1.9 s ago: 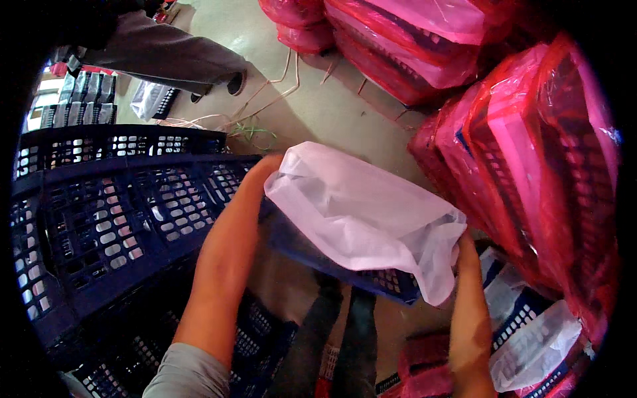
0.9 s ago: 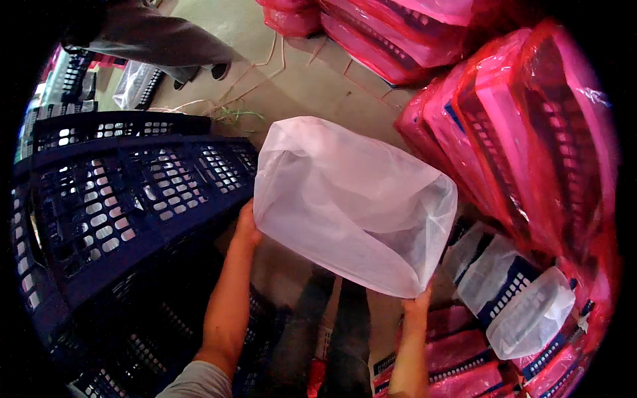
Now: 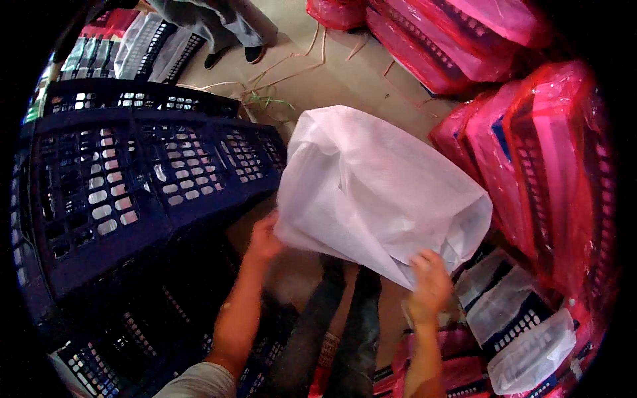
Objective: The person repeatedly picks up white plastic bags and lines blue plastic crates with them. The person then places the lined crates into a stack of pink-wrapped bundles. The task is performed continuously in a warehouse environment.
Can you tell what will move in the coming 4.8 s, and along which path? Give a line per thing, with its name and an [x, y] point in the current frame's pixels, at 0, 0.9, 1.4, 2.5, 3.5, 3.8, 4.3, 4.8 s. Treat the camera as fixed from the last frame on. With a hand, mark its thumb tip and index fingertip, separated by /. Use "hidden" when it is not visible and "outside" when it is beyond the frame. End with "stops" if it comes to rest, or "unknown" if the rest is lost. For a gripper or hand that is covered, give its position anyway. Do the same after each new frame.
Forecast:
white liner bag: [378, 194] [371, 189] [426, 202] hidden hidden hidden hidden hidden
left hand: [271, 213]/[283, 206] [362, 196]/[354, 179] [362, 229]/[358, 216] outside [541, 375]/[544, 368] [540, 394]/[530, 379] unknown
right hand: [425, 263]/[421, 254] [404, 195]/[416, 177] [403, 239]/[411, 234] outside [550, 395]/[552, 392] outside/[549, 396] [471, 375]/[468, 373] unknown

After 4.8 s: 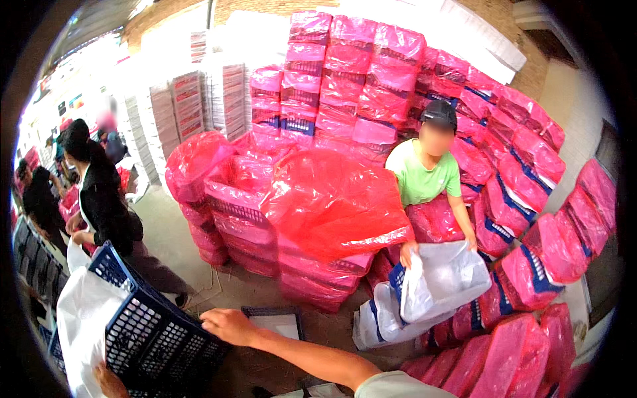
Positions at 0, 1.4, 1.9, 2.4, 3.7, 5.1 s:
white liner bag: hidden [85, 291] [206, 333] [314, 322] [296, 362] [280, 337]
stack of white bags: [85, 318] [90, 367] [90, 367] [90, 367] [90, 367] hidden
left hand: [104, 369]/[97, 361] [74, 312]/[62, 305] [236, 349]/[237, 340] [278, 355]/[284, 342] [247, 365]/[244, 358] [263, 345]/[263, 345]
right hand: [203, 327]/[202, 319] [69, 257]/[72, 271] [252, 289]/[243, 283] [306, 286]/[307, 291] [353, 352]/[348, 347] [283, 342]/[284, 339]

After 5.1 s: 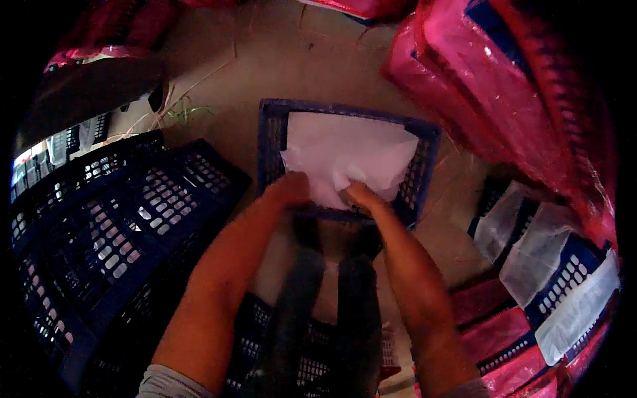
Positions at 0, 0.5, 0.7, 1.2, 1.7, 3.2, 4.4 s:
white liner bag: [343, 169] [335, 151] [344, 137] [344, 154] [343, 166] stops
left hand: [302, 189]/[304, 185] [235, 125]/[241, 120] [250, 87]/[257, 91] [232, 166]/[243, 167] [248, 191]/[251, 192] [260, 124]/[266, 125] [306, 179]/[298, 163]
right hand: [348, 184]/[349, 174] [451, 146]/[446, 140] [453, 125]/[448, 121] [459, 180]/[448, 176] [439, 209]/[436, 199] [441, 126]/[431, 128] [374, 189]/[384, 179]

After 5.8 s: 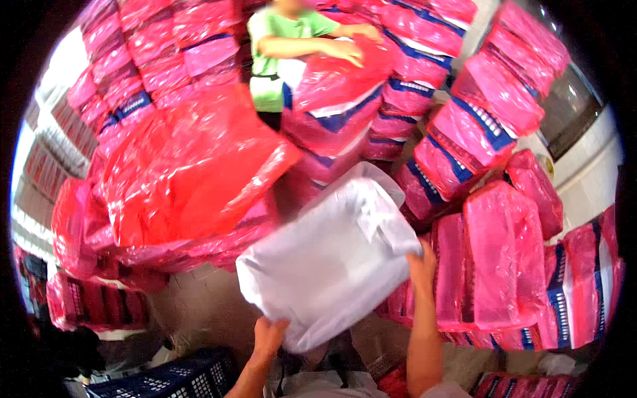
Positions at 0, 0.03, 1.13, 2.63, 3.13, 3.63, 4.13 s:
white liner bag: [328, 264] [330, 254] [359, 191] hidden hidden hidden hidden
blue plastic crate: [328, 268] [330, 258] [360, 195] hidden hidden hidden hidden
left hand: [285, 321]/[286, 320] [290, 311]/[290, 311] [331, 231]/[315, 242] unknown
right hand: [410, 255]/[412, 241] [411, 242]/[414, 229] [413, 176]/[420, 171] unknown

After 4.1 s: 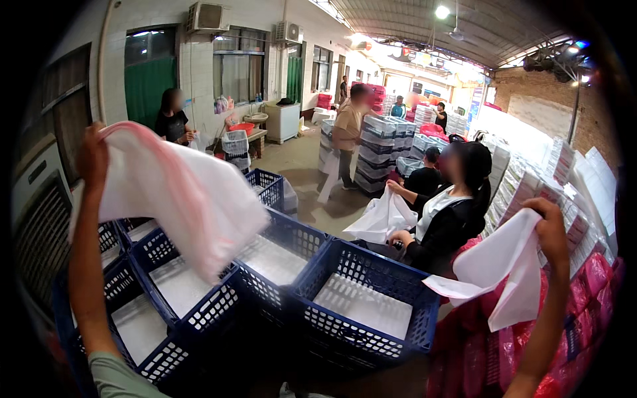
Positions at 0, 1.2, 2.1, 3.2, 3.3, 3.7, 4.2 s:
white liner bag: [503, 267] [384, 251] [393, 322] [371, 288] [378, 290] [390, 326] [435, 337]
blue plastic crate: [366, 300] [366, 300] [366, 300] [371, 312] [381, 313] [388, 335] [394, 351]
stack of white bags: [174, 194] [150, 275] stops
left hand: [107, 140]/[109, 133] [353, 176]/[351, 147] [371, 254]/[376, 244] [318, 302]/[329, 289] [322, 316]/[330, 305] [343, 371]/[350, 357] [326, 284]/[336, 273]
right hand: [543, 225]/[530, 207] [406, 174]/[410, 185] [458, 287]/[463, 279] [437, 313]/[430, 305] [441, 307]/[434, 300] [459, 332]/[453, 324] [537, 314]/[540, 305]

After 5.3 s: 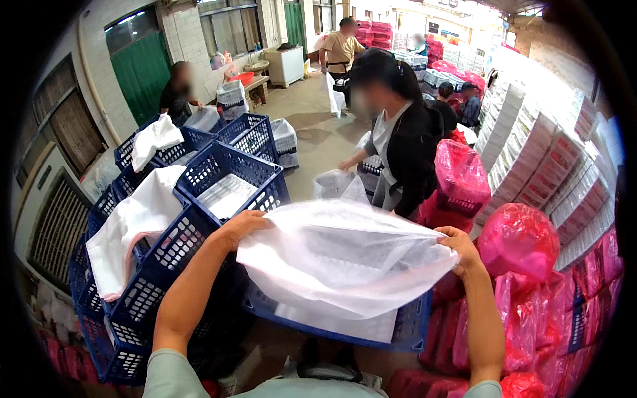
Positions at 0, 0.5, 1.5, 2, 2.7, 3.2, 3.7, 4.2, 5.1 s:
white liner bag: [343, 259] [342, 258] [346, 280] [340, 291] [336, 286] [338, 286] [342, 268] [341, 275] [342, 284]
blue plastic crate: [338, 303] [338, 303] [338, 303] [338, 303] [338, 303] [338, 303] [338, 303] [338, 303] [342, 287]
left hand: [272, 223]/[278, 223] [276, 218]/[276, 212] [248, 325]/[252, 316] [259, 344]/[262, 342] [224, 261]/[232, 260] [273, 241]/[276, 243] [279, 199]/[291, 202] [288, 203]/[298, 207] [228, 276]/[248, 276]
right hand: [436, 240]/[431, 232] [444, 255]/[440, 256] [435, 347]/[435, 340] [434, 353]/[446, 347] [448, 306]/[459, 290] [428, 256]/[434, 257] [436, 232]/[438, 227] [420, 242]/[410, 245] [443, 337]/[437, 320]

